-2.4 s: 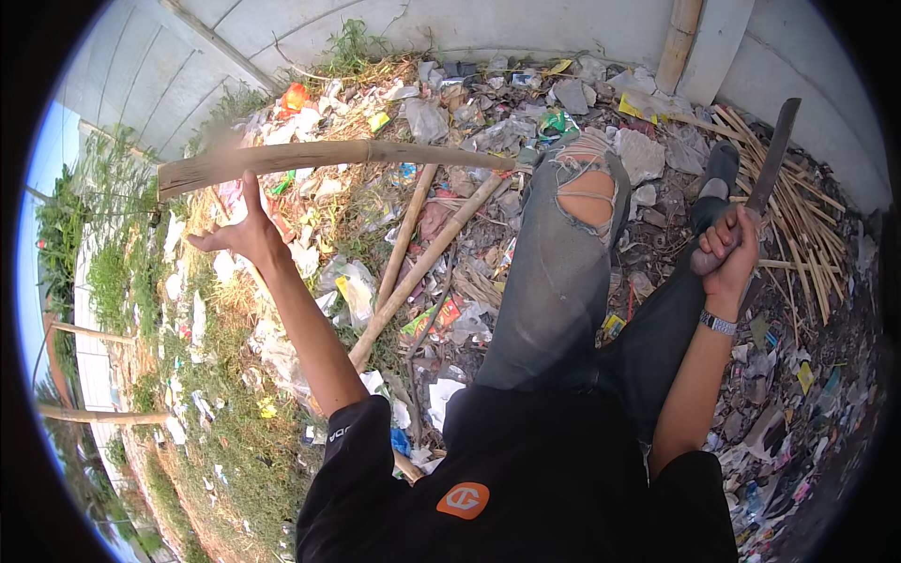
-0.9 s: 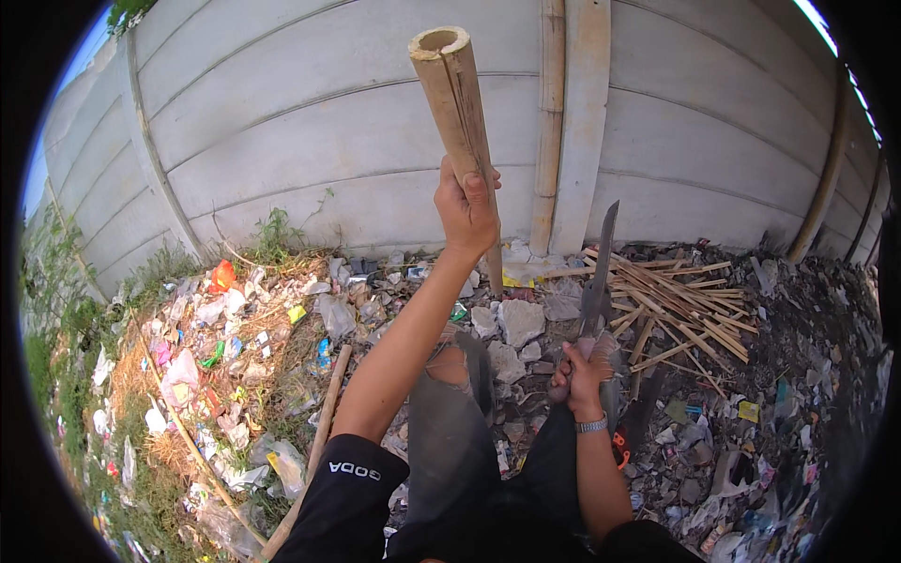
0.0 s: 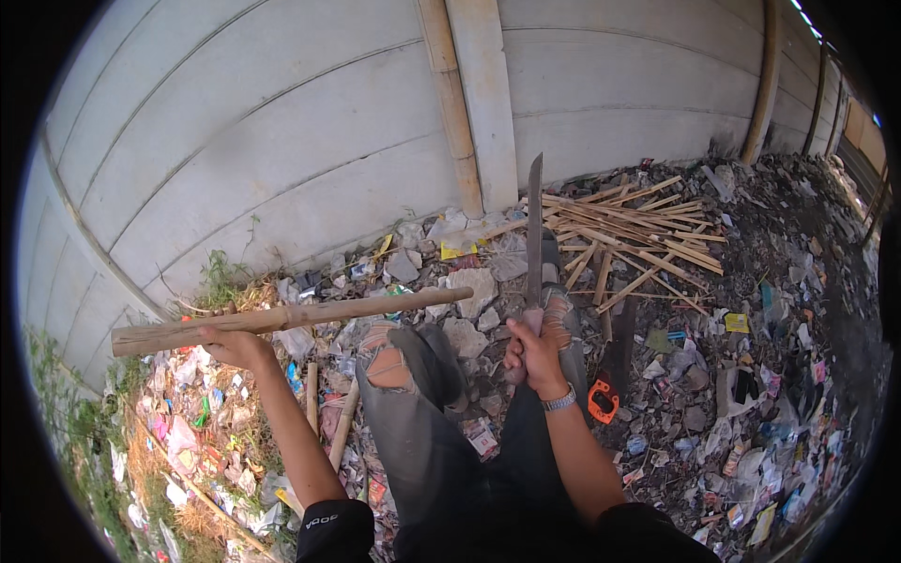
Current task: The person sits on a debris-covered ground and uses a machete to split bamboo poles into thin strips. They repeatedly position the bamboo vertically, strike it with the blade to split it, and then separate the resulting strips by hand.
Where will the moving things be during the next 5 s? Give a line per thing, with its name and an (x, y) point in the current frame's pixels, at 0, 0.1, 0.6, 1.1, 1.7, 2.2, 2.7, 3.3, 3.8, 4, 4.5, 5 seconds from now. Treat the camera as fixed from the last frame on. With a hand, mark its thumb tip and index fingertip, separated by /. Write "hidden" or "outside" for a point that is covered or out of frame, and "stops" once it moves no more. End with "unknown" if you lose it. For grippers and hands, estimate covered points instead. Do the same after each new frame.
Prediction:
machete: (534, 260) (549, 263) (538, 263) (540, 260) (538, 266) (530, 267) (538, 265) (506, 257) (520, 267) (533, 241) (401, 241) (411, 234)
cracked bamboo pole: (296, 317) (310, 363) (330, 437) stops
hollow bamboo pole: (311, 401) (311, 401) (311, 401) (314, 433) (342, 455) (193, 366) (307, 341) (297, 207) (376, 223) (391, 235) (414, 241) (417, 244)
left hand: (201, 329)/(208, 321) (192, 434)/(200, 421) (335, 550)/(325, 559) (335, 463)/(311, 461) (346, 465)/(331, 471) (221, 365)/(211, 370) (328, 306)/(311, 295) (329, 222)/(320, 227) (396, 221)/(376, 221) (414, 242)/(397, 233) (434, 258)/(416, 244) (436, 262)/(419, 250)
right hand: (515, 321)/(521, 332) (523, 322)/(529, 331) (527, 305)/(531, 320) (527, 307)/(534, 323) (523, 319)/(531, 328) (513, 322)/(522, 331) (516, 328)/(522, 333) (505, 346)/(516, 353) (515, 353)/(523, 361) (525, 337)/(527, 338) (457, 338)/(460, 274) (465, 325)/(469, 271)

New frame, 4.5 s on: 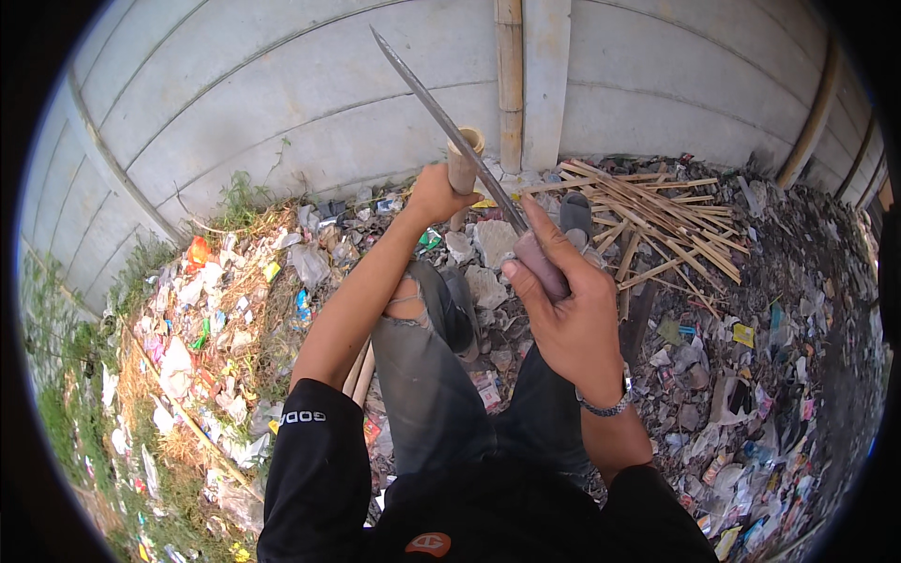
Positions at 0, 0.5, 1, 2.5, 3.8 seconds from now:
machete: (476, 162) (486, 158) (523, 98) hidden hidden
hollow bamboo pole: (460, 180) (464, 184) (472, 156) (544, 98) (509, 105)
left hand: (479, 200)/(462, 184) (481, 204)/(464, 190) (489, 166)/(471, 151) (576, 74)/(546, 31) outside
right hand: (516, 270)/(531, 205) (526, 258)/(537, 206) (568, 200)/(573, 135) (683, 19)/(701, 40) (591, 13)/(609, 13)

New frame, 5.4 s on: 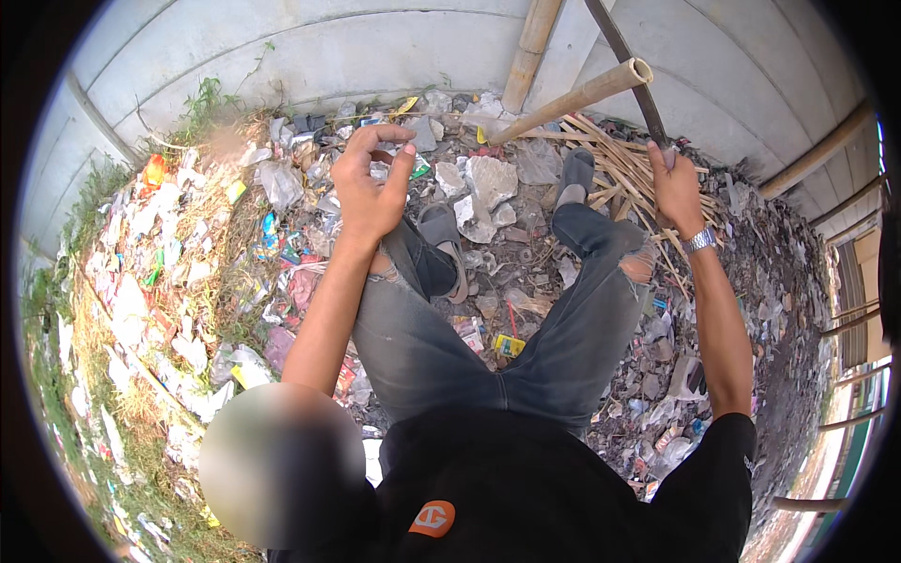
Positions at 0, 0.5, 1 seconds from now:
left hand: (405, 151)/(405, 140) (413, 141)/(413, 129) (394, 138)/(392, 128)

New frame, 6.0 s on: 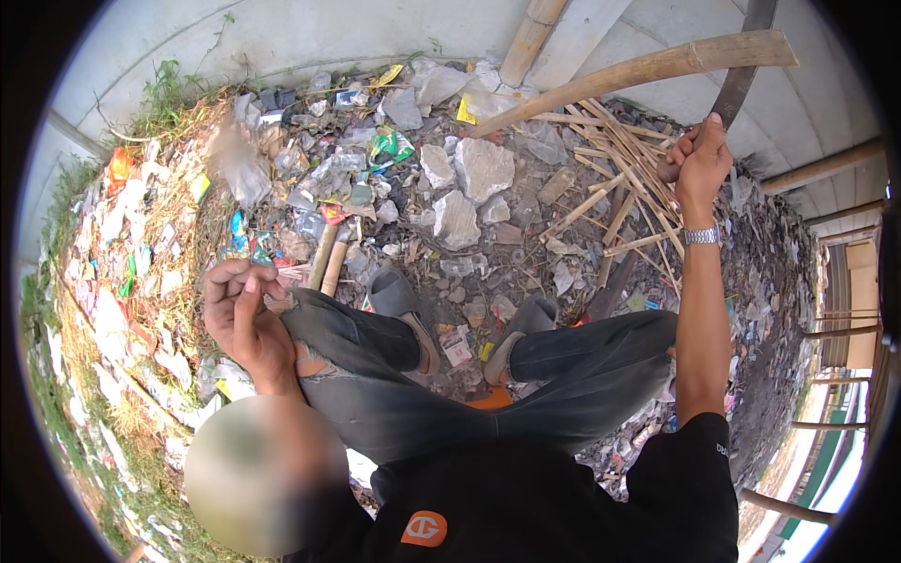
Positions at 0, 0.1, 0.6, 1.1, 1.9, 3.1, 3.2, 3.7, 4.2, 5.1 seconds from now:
machete: (739, 77) (804, 83) (836, 155) (673, 4) (755, 90) (663, 273) (666, 277) (681, 349) (744, 326) (599, 168)
hollow bamboo pole: (626, 75) (650, 61) (643, 53) (636, 46) (684, 80) (594, 234) (597, 238) (620, 293) (705, 312) (385, 249)
left hand: (247, 280)/(241, 257) (246, 284)/(240, 262) (245, 270)/(243, 246) (246, 279)/(241, 264) (380, 239)/(358, 234) (422, 225)/(404, 152) (419, 227)/(406, 157) (265, 360)/(229, 311) (587, 273)/(638, 189) (264, 293)/(248, 287)
right hand: (745, 113)/(723, 123) (797, 120)/(777, 122) (827, 109)/(806, 140) (673, 68)/(670, 105) (735, 113)/(728, 131) (631, 267)/(630, 273) (630, 271)/(630, 276) (661, 363)/(659, 368) (685, 421)/(693, 406) (610, 261)/(617, 258)

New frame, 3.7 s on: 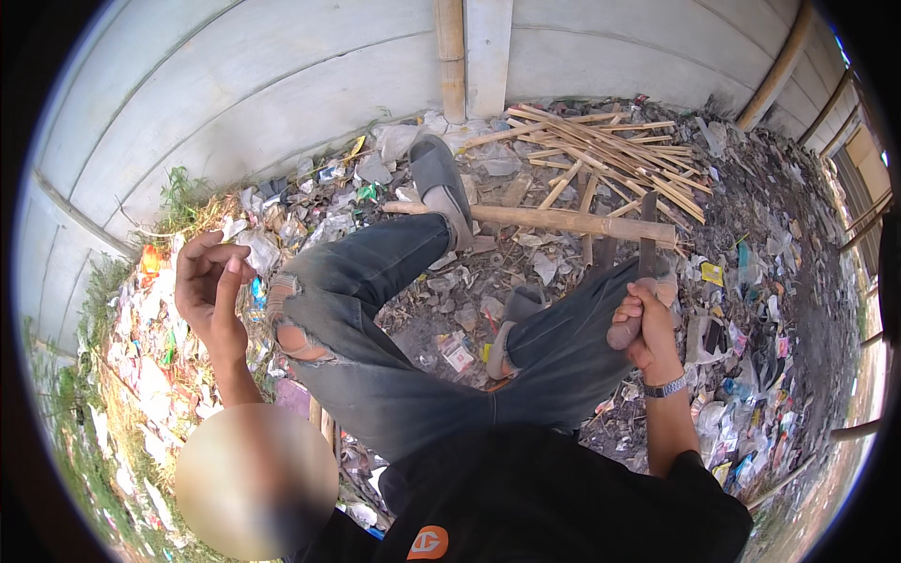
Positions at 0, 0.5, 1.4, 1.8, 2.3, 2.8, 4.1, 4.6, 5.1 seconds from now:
machete: (646, 260) (644, 173) (492, 138) (475, 146) (477, 135) (478, 170) (585, 143) (611, 143) (623, 172)
hollow bamboo pole: (532, 218) (512, 163) (350, 250) (354, 257) (361, 246) (307, 274) (236, 372) (253, 380) (243, 341)
left hand: (232, 259)/(218, 232) (460, 194)/(454, 115) (266, 301)/(255, 297) (258, 322)/(245, 315) (264, 300)/(253, 296) (163, 315)/(151, 304) (254, 412)/(252, 414) (264, 384)/(255, 381) (794, 273)/(748, 244)
right hand: (630, 282)/(633, 289) (638, 299)/(646, 284) (532, 206)/(541, 203) (524, 212)/(521, 196) (559, 143)/(547, 125) (581, 150)/(580, 143) (603, 209)/(608, 209) (612, 184)/(616, 190) (623, 204)/(629, 214)

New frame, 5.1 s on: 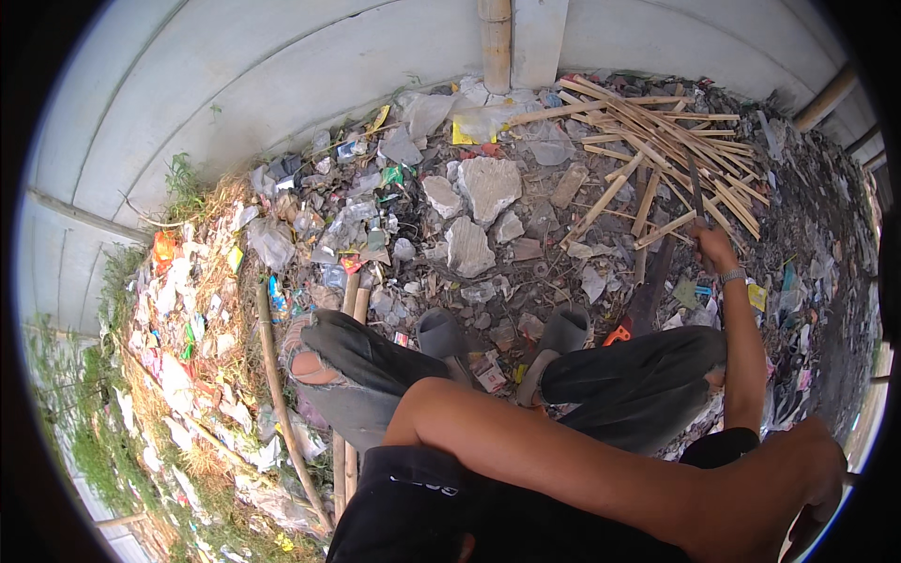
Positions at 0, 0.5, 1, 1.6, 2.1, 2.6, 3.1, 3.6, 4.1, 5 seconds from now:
machete: (695, 190) (696, 184) (677, 125) (623, 94) (647, 38) outside (724, 27) (537, 213) (480, 216) (589, 93)
thin bamboo strip: hidden hidden (649, 147) (651, 139) (657, 60) outside (341, 143) (319, 101) (324, 76) (395, 58)
right hand: (691, 229)/(694, 241) (690, 224)/(695, 238) (664, 165)/(672, 168) (630, 130)/(640, 127) (647, 60)/(663, 61) outside (578, 58)/(621, 126) (528, 264)/(521, 275) (489, 265)/(480, 273) (549, 191)/(507, 192)

